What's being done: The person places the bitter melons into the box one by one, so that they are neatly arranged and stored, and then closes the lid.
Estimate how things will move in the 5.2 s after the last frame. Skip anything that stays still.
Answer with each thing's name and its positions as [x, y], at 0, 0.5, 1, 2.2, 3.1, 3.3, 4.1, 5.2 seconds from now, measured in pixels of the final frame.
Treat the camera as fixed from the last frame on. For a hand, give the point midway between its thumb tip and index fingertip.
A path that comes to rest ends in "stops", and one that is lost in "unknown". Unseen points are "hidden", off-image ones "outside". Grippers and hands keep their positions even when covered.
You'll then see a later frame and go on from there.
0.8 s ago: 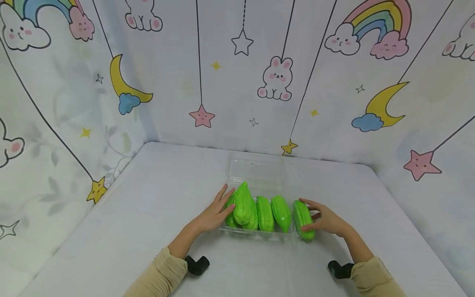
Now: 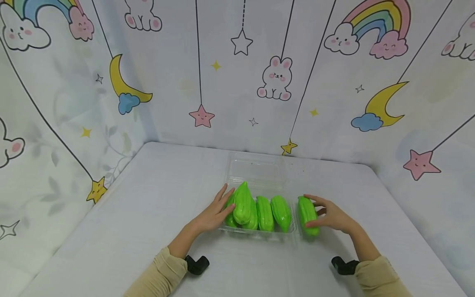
green bitter melon: [309, 216] [311, 208] [302, 205] [270, 207] stops
right hand: [308, 210] [311, 203] [300, 200] [266, 202] [266, 202] [267, 201] [285, 181] [290, 175]

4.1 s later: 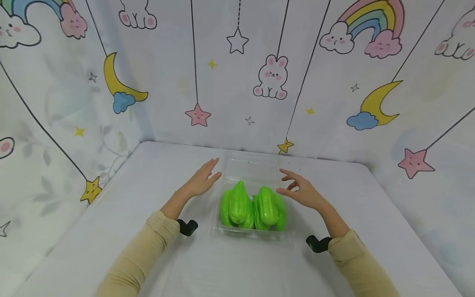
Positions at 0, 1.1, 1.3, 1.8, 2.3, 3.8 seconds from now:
clear plastic box lid: [253, 170] [253, 168] [253, 166] [257, 152] [260, 167] [254, 201]
left hand: [221, 166] [222, 164] [223, 160] [224, 159] [218, 176] unknown
right hand: [280, 180] [286, 175] [286, 172] [291, 170] [296, 185] unknown

